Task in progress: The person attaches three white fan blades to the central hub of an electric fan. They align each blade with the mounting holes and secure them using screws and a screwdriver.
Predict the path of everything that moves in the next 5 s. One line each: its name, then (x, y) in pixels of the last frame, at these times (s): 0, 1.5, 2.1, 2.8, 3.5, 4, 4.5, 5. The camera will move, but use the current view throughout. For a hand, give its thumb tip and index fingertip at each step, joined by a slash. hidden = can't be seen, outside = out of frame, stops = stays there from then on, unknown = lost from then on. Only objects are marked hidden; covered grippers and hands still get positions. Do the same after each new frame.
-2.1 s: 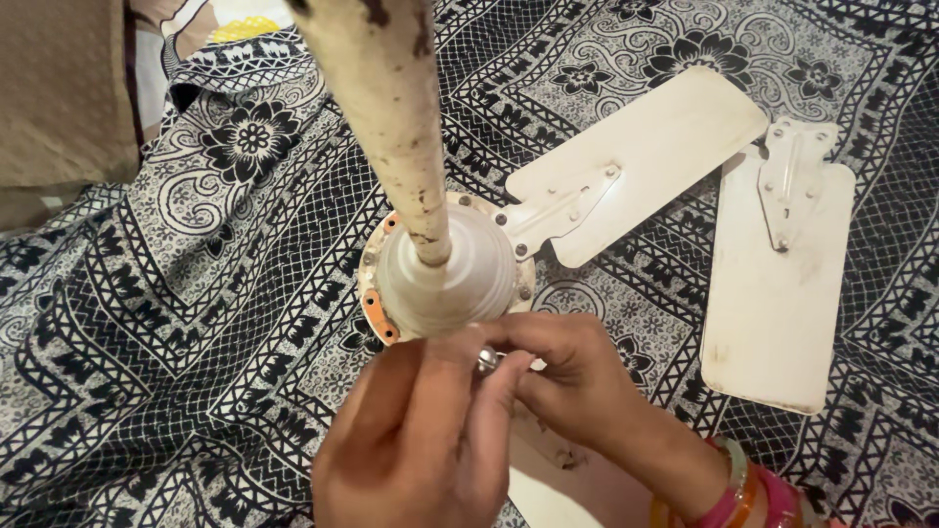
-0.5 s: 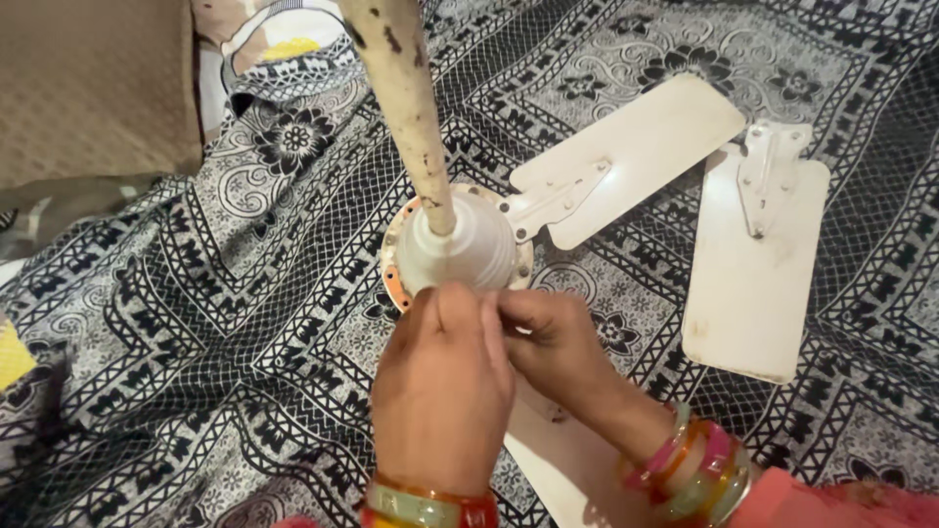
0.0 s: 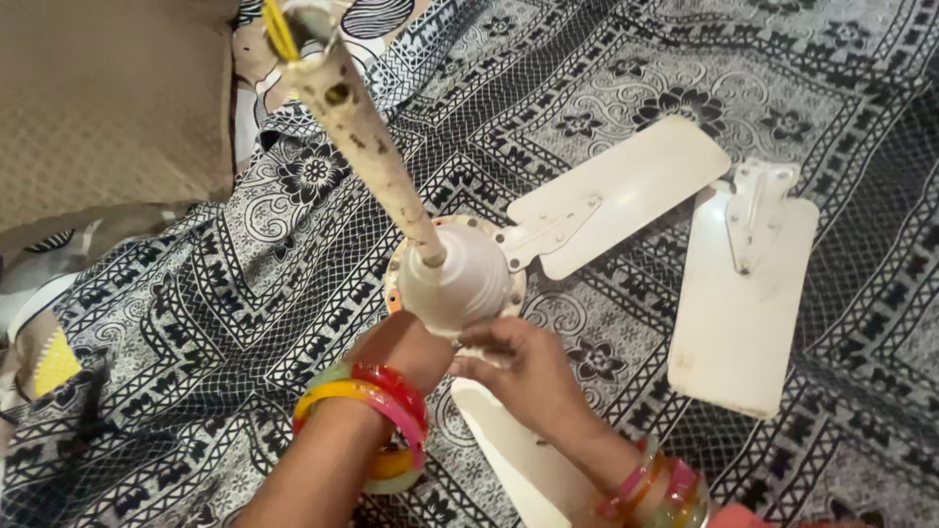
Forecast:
left hand: (453, 339)/(439, 337) (447, 339)/(445, 346) (432, 318)/(433, 324) (398, 333)/(397, 344) (413, 351)/(409, 352) (416, 346)/(405, 365) (399, 360)/(401, 386) (403, 370)/(389, 382)
right hand: (461, 363)/(463, 340) (518, 347)/(523, 331) (457, 421)/(472, 372) (464, 435)/(480, 375) (477, 437)/(465, 375) (475, 419)/(467, 372) stops

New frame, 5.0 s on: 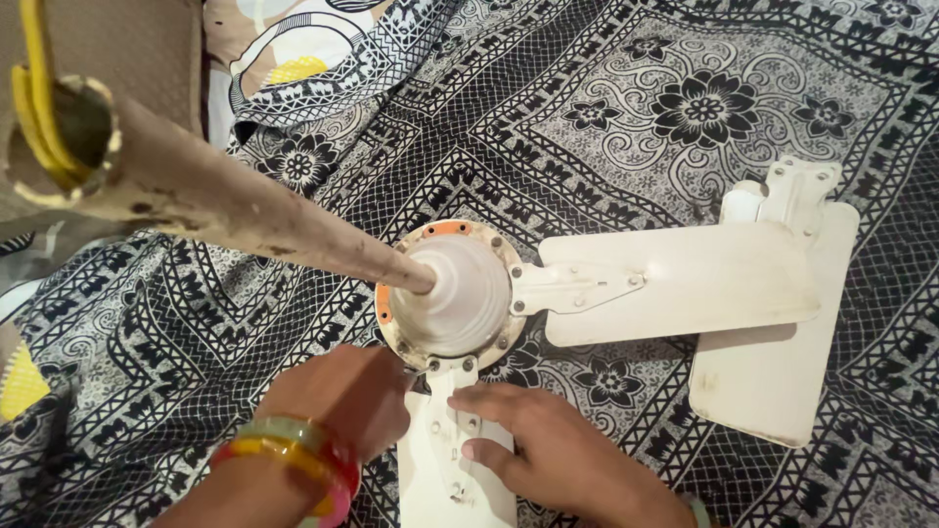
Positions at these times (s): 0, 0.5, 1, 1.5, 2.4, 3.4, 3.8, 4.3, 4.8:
left hand: (390, 402)/(377, 413) (398, 394)/(385, 421) (394, 408)/(378, 424) (399, 385)/(398, 415) (379, 407)/(367, 423) (383, 388)/(379, 414) (398, 397)/(384, 410) (398, 395)/(386, 412) (399, 379)/(397, 410)

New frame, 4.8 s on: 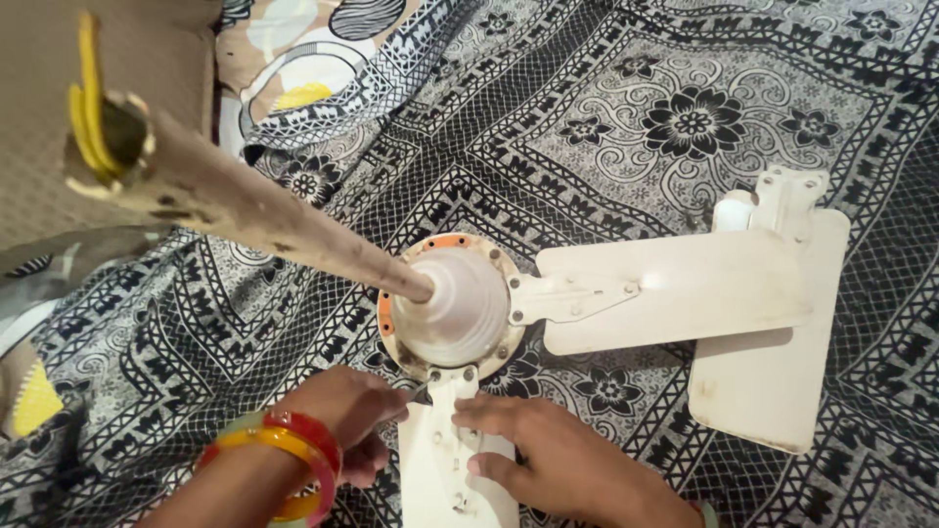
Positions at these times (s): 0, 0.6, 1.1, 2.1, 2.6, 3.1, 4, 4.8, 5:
small metal screwdriver: (417, 392) (414, 393) (411, 394) hidden hidden hidden (448, 402) (438, 400) (436, 400)
left hand: (400, 392)/(398, 423) (427, 420)/(417, 429) (401, 403)/(412, 422) (400, 414)/(394, 417) (389, 431)/(379, 446) (388, 407)/(397, 417) (424, 433)/(423, 418) (470, 417)/(454, 412) (493, 411)/(492, 389)
right hand: (473, 469)/(458, 424) (477, 473)/(458, 428) (470, 471)/(451, 426) (475, 471)/(451, 426) (468, 474)/(451, 436) (469, 470)/(453, 430) (482, 434)/(474, 382) (485, 414)/(474, 387) (468, 388)/(468, 381)

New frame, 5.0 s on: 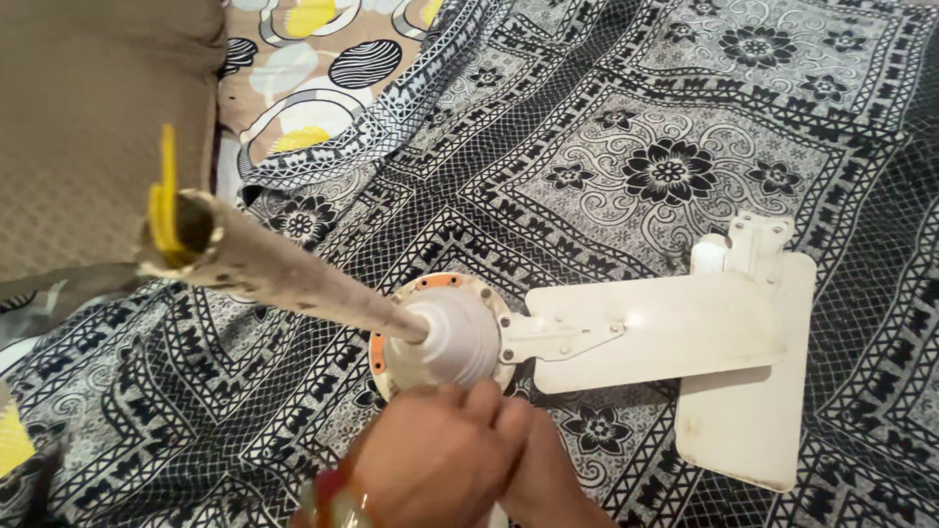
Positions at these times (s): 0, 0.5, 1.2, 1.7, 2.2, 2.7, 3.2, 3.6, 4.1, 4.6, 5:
small metal screwdriver: (435, 439) (429, 438) (429, 463) (439, 443) (441, 453) (442, 461) (436, 448) (417, 437) (439, 439) stops
left hand: (493, 449)/(492, 427) (421, 481)/(415, 469) (466, 482)/(413, 455) (472, 446)/(435, 443) (470, 457)/(448, 433) (461, 472)/(442, 451) (470, 447)/(421, 442) (439, 420)/(402, 407) (424, 465)/(418, 431) (419, 457)/(415, 436) (426, 451)/(417, 433)
right hand: (466, 425)/(465, 418) (446, 460)/(430, 415) (442, 468)/(424, 427) (458, 454)/(436, 409) (453, 450)/(438, 419) (451, 467)/(423, 428) (460, 449)/(442, 420) (460, 442)/(457, 423) (469, 464)/(493, 431) (461, 490)/(489, 432) (459, 490)/(490, 430)

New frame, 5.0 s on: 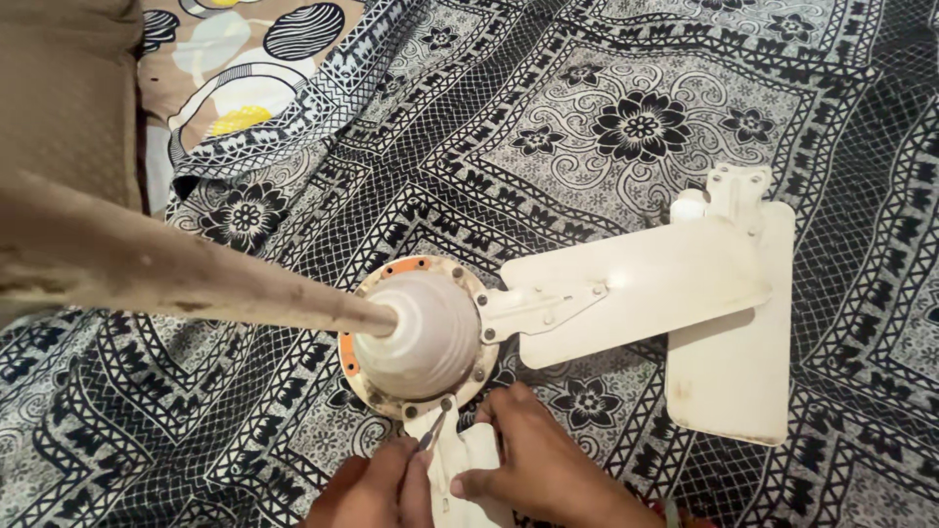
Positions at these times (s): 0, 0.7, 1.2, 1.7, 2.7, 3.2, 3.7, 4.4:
left hand: (418, 455)/(407, 437) (403, 421)/(395, 418) (429, 462)/(415, 458) (427, 435)/(413, 432) (415, 403)/(411, 396) (475, 442)/(464, 444) (435, 454)/(424, 454) (408, 443)/(399, 449)

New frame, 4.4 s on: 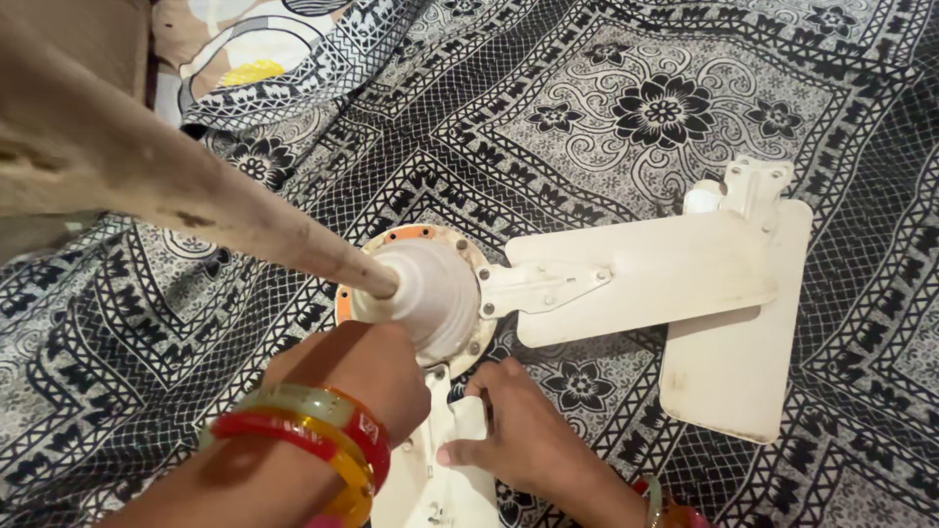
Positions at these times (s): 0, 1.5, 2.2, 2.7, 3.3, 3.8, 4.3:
left hand: (398, 401)/(388, 406) (412, 387)/(400, 386) (390, 405)/(388, 406) (429, 402)/(420, 392) (419, 380)/(413, 393) (404, 413)/(398, 424) (432, 420)/(424, 408)

